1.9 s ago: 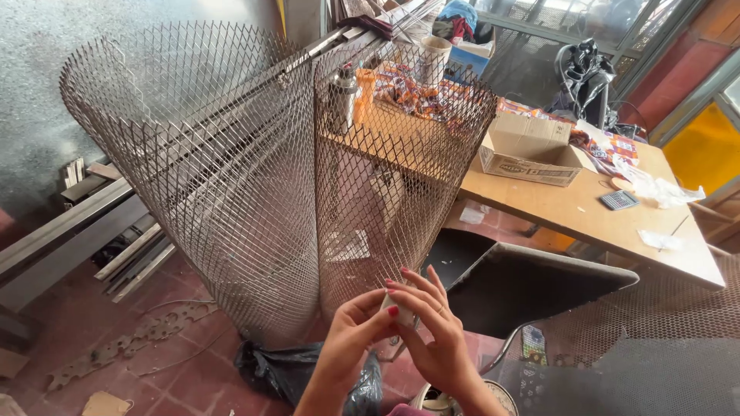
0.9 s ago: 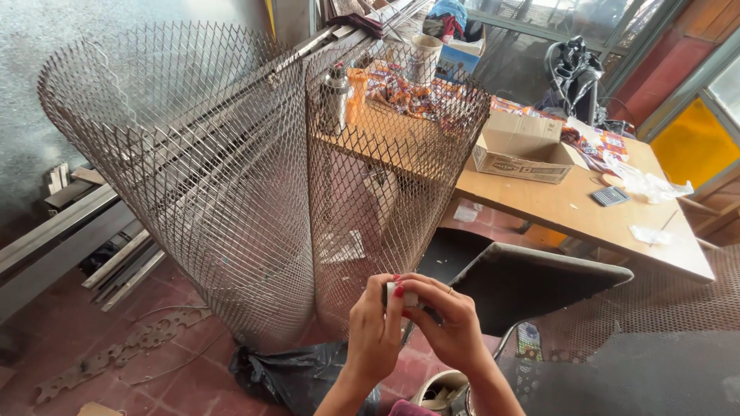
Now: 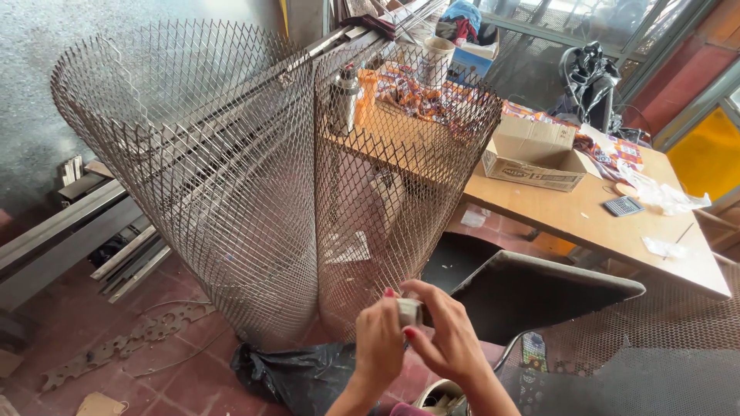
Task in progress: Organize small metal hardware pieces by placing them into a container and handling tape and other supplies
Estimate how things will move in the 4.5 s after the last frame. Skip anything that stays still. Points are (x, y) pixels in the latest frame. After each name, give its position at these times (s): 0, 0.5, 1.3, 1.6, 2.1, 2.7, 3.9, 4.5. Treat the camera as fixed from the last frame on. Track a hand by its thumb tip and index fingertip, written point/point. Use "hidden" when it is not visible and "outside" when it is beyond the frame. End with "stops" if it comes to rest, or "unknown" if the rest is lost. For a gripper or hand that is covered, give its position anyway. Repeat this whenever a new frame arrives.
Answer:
left hand: (406, 305)/(400, 315) (406, 305)/(404, 330) (409, 309)/(397, 330) (400, 310)/(396, 321) (413, 313)/(401, 329) (404, 313)/(409, 330) (408, 308)/(401, 329) (403, 308)/(401, 318)
right hand: (405, 329)/(403, 291) (422, 317)/(415, 312) (421, 307)/(412, 318) (411, 304)/(411, 297) (423, 306)/(413, 317) (414, 308)/(392, 301) (414, 312)/(420, 331) (414, 292)/(423, 331)

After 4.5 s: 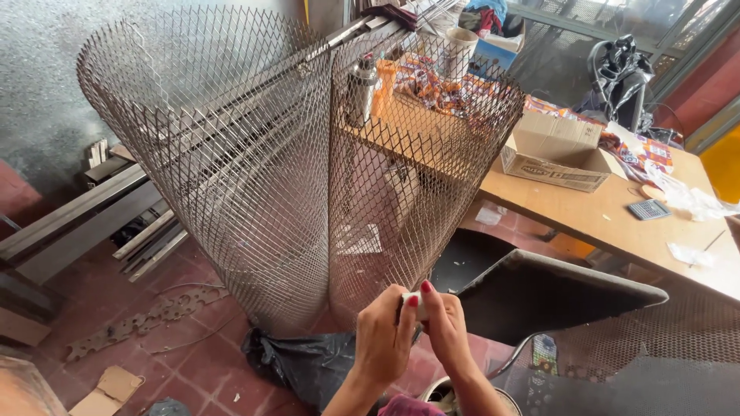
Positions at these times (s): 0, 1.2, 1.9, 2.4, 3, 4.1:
tape-wrapped washer stack: (414, 304) (274, 336) outside hidden outside hidden
left hand: (413, 300)/(411, 310) (227, 349)/(258, 368) outside unknown
right hand: (425, 285)/(432, 325) (294, 295)/(288, 348) outside unknown

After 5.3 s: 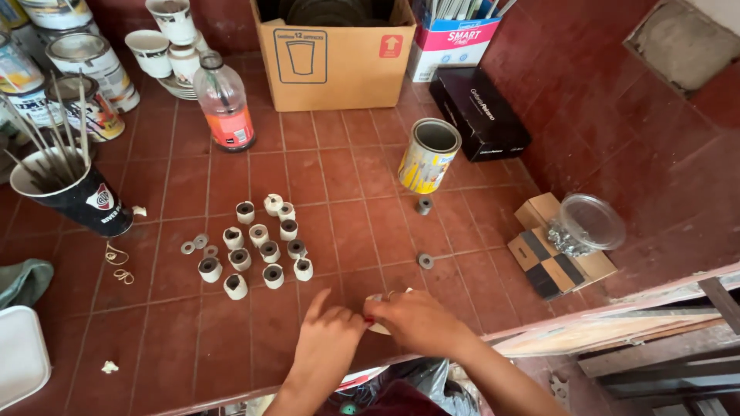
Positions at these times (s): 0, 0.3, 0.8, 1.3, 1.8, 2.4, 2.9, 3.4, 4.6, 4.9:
masking tape roll: (382, 317) (388, 319) (366, 238) stops
masking tape strip: hidden hidden (291, 312) (286, 338) (307, 318) (293, 328) (292, 308) (262, 297) (314, 329) (300, 327)
tall stack of metal washers: (424, 206) (424, 206) (424, 206) (424, 206) (424, 206) (424, 208) (424, 209) (391, 207) (330, 313) (313, 329)
left hand: (365, 321)/(354, 332) (364, 313)/(361, 315) (221, 278)/(290, 270) (261, 288)/(265, 262) (295, 316)/(304, 306) (285, 324)/(291, 314) (281, 307)/(284, 295) (244, 304)/(269, 298) (313, 369)/(285, 321) (313, 368)/(283, 320)
right hand: (375, 318)/(375, 323) (372, 295)/(369, 305) (335, 266)/(336, 250) (303, 359)/(300, 350) (404, 229)/(400, 243) (420, 201)/(425, 199) (416, 205)/(423, 202) (390, 211)/(396, 201) (327, 329)/(329, 302) (316, 336)/(314, 319)

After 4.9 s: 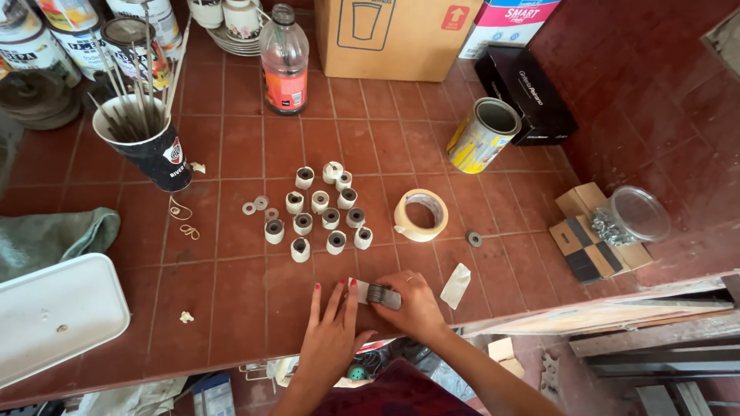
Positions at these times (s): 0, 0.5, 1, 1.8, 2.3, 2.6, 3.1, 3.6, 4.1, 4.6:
masking tape strip: (363, 292) (361, 291) (364, 289) (384, 291) (390, 297) (389, 289) (383, 274) (390, 288) (354, 286) (327, 268)
tall stack of metal washers: (377, 295) (377, 294) (380, 294) (397, 303) (402, 303) (407, 299) (387, 279) (391, 291) (355, 287) (327, 264)
left hand: (376, 331)/(354, 285) (341, 301)/(316, 269) (371, 306)/(349, 283) (379, 325)/(386, 294) (386, 313)/(348, 286) (396, 287)/(392, 275) (396, 284)/(388, 266) (399, 300)/(395, 274) (353, 293)/(341, 260) (303, 290)/(281, 271)
right hand: (378, 302)/(377, 285) (376, 304)/(377, 286) (374, 307)/(377, 286) (383, 304)/(391, 254) (381, 306)/(402, 255) (393, 301)/(428, 259) (419, 307)/(417, 252) (393, 290)/(380, 265) (356, 300)/(345, 279) (325, 272)/(323, 253)

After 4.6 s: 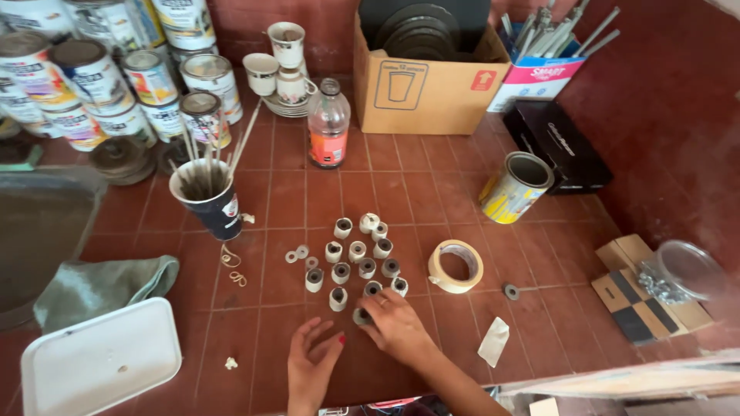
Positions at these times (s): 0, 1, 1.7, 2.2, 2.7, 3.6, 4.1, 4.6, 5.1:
masking tape strip: (494, 342) (489, 344) (453, 325) (438, 313) (452, 328) (435, 340) (442, 354) (443, 353) (441, 347)
short stack of metal washers: (511, 292) (511, 292) (511, 292) (486, 297) (459, 314) (445, 337) (447, 344) (451, 343) (446, 340)
left hand: (339, 342)/(318, 321) (408, 356)/(406, 340) (452, 327)/(450, 311) (436, 316)/(433, 303) (451, 330)/(453, 316) (424, 337)/(433, 323) (450, 352)/(446, 331) (430, 342)/(445, 340) (425, 353)/(432, 330)
right hand: (361, 325)/(360, 305) (500, 329)/(506, 329) (511, 297)/(511, 286) (490, 303)/(492, 289) (461, 321)/(468, 311) (458, 350)/(459, 339) (460, 356)/(460, 347) (466, 354)/(468, 347) (455, 355)/(463, 347)

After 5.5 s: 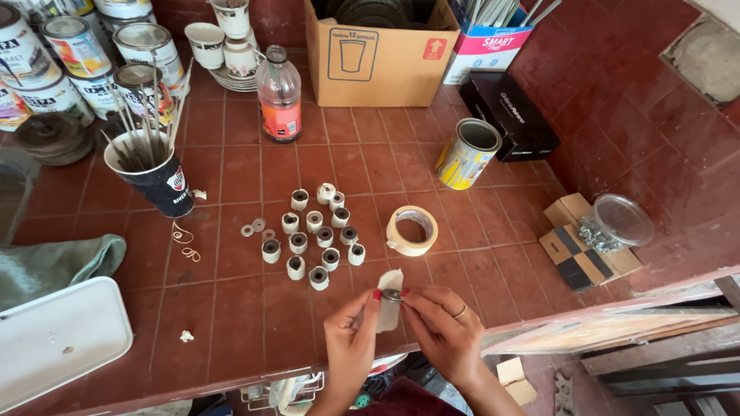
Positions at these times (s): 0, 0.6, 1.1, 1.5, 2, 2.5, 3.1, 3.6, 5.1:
masking tape strip: (388, 300) (391, 301) (393, 292) (396, 295) (391, 303) (400, 330) (398, 324) (399, 319) (392, 295)
short stack of metal washers: (391, 295) (394, 295) (399, 294) (403, 296) (393, 301) (400, 313) (398, 314) (394, 314) (392, 296)
left hand: (377, 298)/(393, 290) (379, 305)/(385, 287) (384, 304)/(387, 281) (410, 316)/(392, 282) (403, 318)/(397, 292) (404, 335)/(404, 311) (401, 332)/(395, 300) (396, 328)/(378, 275) (376, 302)/(381, 282)
right hand: (407, 304)/(406, 298) (411, 303)/(410, 297) (404, 308)/(412, 300) (409, 309)/(416, 303) (401, 316)/(404, 298) (418, 297)/(392, 300) (421, 291)/(404, 269) (402, 314)/(393, 291) (383, 309)/(417, 264)

